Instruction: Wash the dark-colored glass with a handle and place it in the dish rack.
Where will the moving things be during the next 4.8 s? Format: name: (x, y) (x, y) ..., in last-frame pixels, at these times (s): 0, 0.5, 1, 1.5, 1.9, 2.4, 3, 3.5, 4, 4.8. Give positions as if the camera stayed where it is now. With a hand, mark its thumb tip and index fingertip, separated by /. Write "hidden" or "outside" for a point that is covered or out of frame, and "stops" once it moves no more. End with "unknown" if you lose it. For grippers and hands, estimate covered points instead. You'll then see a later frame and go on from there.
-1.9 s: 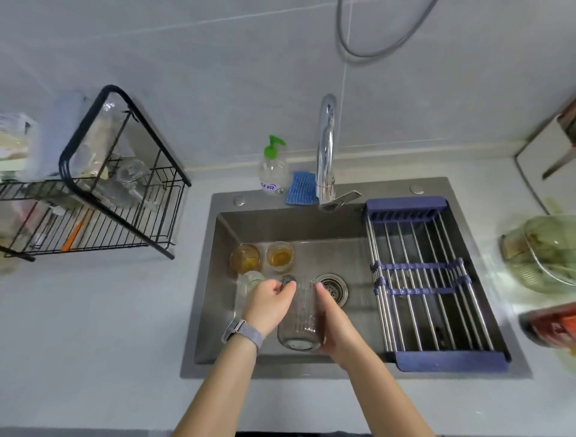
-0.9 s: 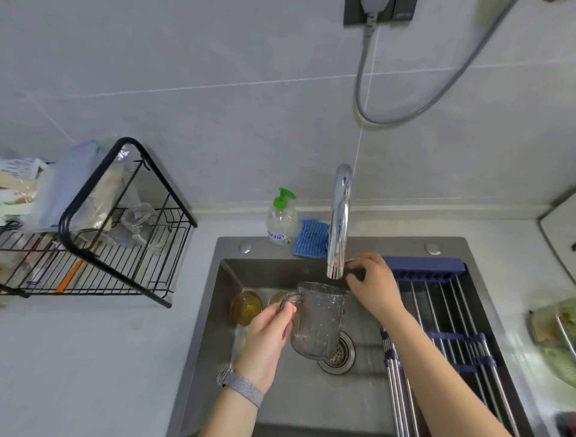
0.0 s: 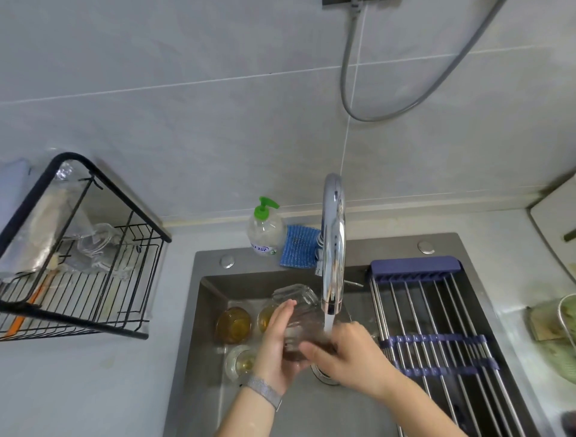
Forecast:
dark ribbed glass mug with handle: (306, 326) (313, 325) (315, 346) (305, 343) (305, 337) (297, 339) (314, 348) (326, 354) (323, 360) (310, 341)
left hand: (301, 303)/(306, 303) (310, 296)/(313, 299) (315, 313)/(317, 318) (296, 316)/(314, 325) (299, 311)/(320, 322) (291, 308)/(308, 323) (300, 318)/(315, 339) (352, 382)/(313, 325) (322, 375)/(313, 338) (306, 334)/(329, 346)
right hand: (297, 346)/(321, 356) (306, 369)/(286, 344) (328, 381)/(324, 362) (303, 374)/(319, 355) (288, 376)/(306, 357) (298, 375)/(306, 346) (326, 350)/(323, 349) (329, 365)/(323, 367) (329, 362)/(324, 361) (300, 350)/(311, 312)

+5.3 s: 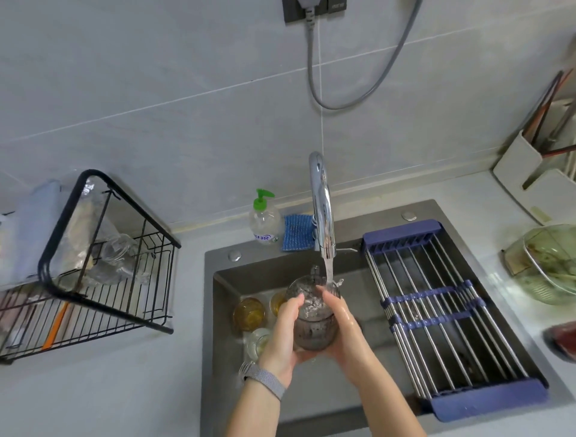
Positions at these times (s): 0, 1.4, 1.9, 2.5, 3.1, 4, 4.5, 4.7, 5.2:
dark ribbed glass mug with handle: (314, 313) (344, 308) (333, 316) (338, 316) (328, 318) (339, 311) (339, 312) (331, 323) (322, 304)
left hand: (311, 296)/(322, 301) (343, 300)/(337, 286) (315, 269)/(316, 281) (313, 279)/(325, 279) (293, 287)/(320, 291) (325, 273)/(340, 289) (338, 274)/(337, 293) (317, 271)/(330, 287) (309, 279)/(326, 288)
right hand: (319, 295)/(309, 289) (351, 296)/(331, 299) (350, 292)/(321, 297) (348, 290)/(321, 305) (343, 293)/(317, 301) (354, 276)/(332, 285) (350, 267)/(331, 271) (317, 288)/(339, 306) (329, 353)/(312, 318)

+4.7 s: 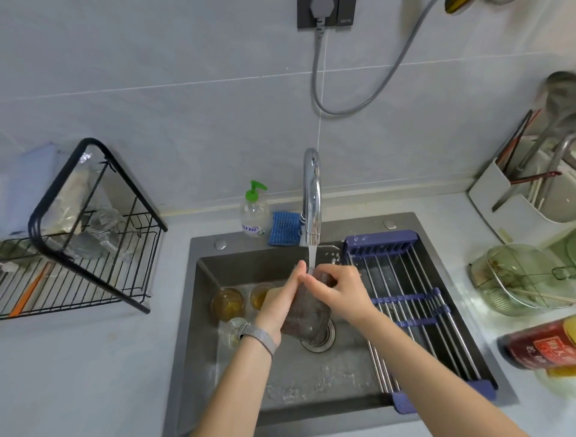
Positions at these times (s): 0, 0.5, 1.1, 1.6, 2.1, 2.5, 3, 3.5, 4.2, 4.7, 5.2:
dark ribbed glass mug with handle: (308, 308) (302, 292) (305, 285) (311, 277) (322, 281) (309, 290) (308, 290) (314, 294) (311, 301) (305, 297) (297, 287)
left hand: (301, 257)/(310, 278) (292, 267)/(306, 279) (293, 261)/(306, 271) (319, 290)/(296, 272) (305, 257)/(300, 254) (294, 269)/(289, 267) (284, 262)/(282, 264) (303, 282)/(307, 286) (316, 295)/(286, 302) (301, 273)/(283, 268) (290, 262)/(305, 278)
right hand: (299, 273)/(317, 293) (303, 336)/(290, 304) (308, 323)/(291, 287) (321, 258)/(298, 270) (303, 260)/(318, 275) (303, 268)/(317, 276) (296, 266)/(308, 272) (316, 265)/(306, 271) (332, 251)/(315, 268) (319, 285)/(305, 274) (302, 295)/(303, 308)

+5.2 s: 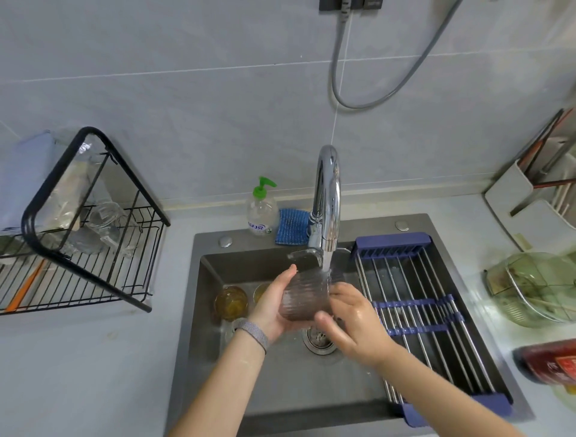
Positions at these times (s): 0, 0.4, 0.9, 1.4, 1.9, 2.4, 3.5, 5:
dark ribbed glass mug with handle: (308, 293) (310, 294) (299, 284) (299, 287) (316, 308) (315, 296) (314, 296) (330, 298)
left hand: (301, 266)/(315, 283) (312, 263)/(311, 271) (291, 262)/(307, 274) (291, 266)/(304, 284) (307, 284)/(319, 303) (313, 281)/(296, 261) (286, 292)/(290, 281) (306, 286)/(310, 284)
right hand: (315, 304)/(314, 315) (320, 334)/(310, 312) (308, 321)/(321, 312) (324, 314)/(313, 299) (325, 305)/(329, 312) (323, 305)/(315, 303) (296, 320)/(315, 280) (309, 302)/(312, 296)

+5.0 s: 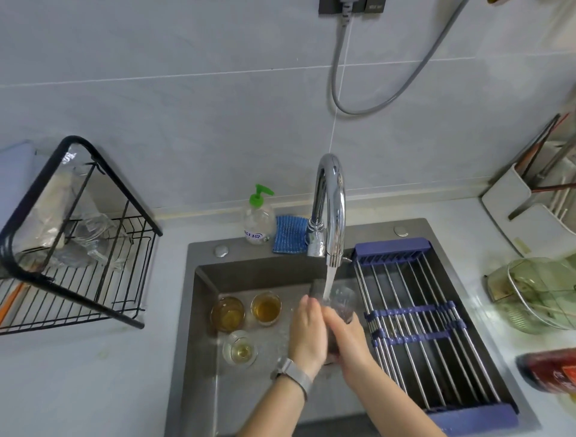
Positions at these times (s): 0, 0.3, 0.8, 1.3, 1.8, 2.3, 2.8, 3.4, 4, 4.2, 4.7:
dark ribbed glass mug with handle: (333, 311) (334, 310) (338, 326) (320, 320) (328, 321) (322, 340) (327, 315) (304, 312) (317, 308) (313, 311) (309, 312)
left hand: (308, 299)/(311, 296) (302, 285)/(318, 295) (336, 296)/(331, 302) (329, 286)/(319, 299) (318, 300)/(307, 283) (313, 283)/(318, 295) (312, 302)/(318, 284) (296, 322)/(298, 290) (310, 322)/(308, 305) (307, 309)/(317, 306) (298, 313)/(315, 307)
right hand: (312, 317)/(314, 309) (317, 315)/(317, 308) (356, 284)/(329, 301) (344, 283)/(324, 298) (343, 288)/(312, 301) (336, 295)/(323, 312) (331, 289)/(324, 302) (302, 303)/(316, 288) (317, 305)/(330, 290) (326, 276)/(323, 285) (316, 275)/(321, 285)

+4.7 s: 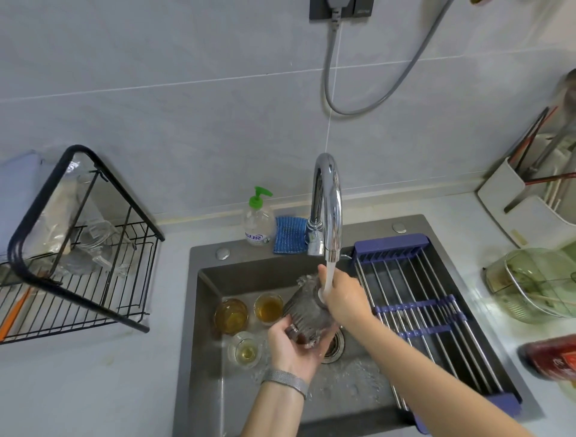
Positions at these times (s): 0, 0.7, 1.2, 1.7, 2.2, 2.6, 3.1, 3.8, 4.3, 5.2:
dark ribbed glass mug with handle: (311, 310) (333, 310) (350, 327) (331, 326) (339, 327) (315, 307) (308, 310) (276, 322) (292, 330) (366, 354)
left hand: (300, 310)/(316, 305) (291, 279)/(298, 278) (320, 289)/(312, 321) (328, 293)/(323, 291) (355, 351)/(319, 279) (299, 293)/(297, 282) (295, 291)/(309, 305) (252, 313)/(280, 322) (294, 333)/(291, 312) (254, 391)/(270, 387)
right hand: (315, 273)/(321, 283) (316, 312)/(350, 280) (331, 329)/(371, 301) (325, 324)/(319, 318) (343, 287)/(322, 304) (330, 320)/(321, 304) (320, 299)/(322, 303) (345, 250)/(344, 245) (293, 361)/(294, 325) (359, 378)/(375, 330)

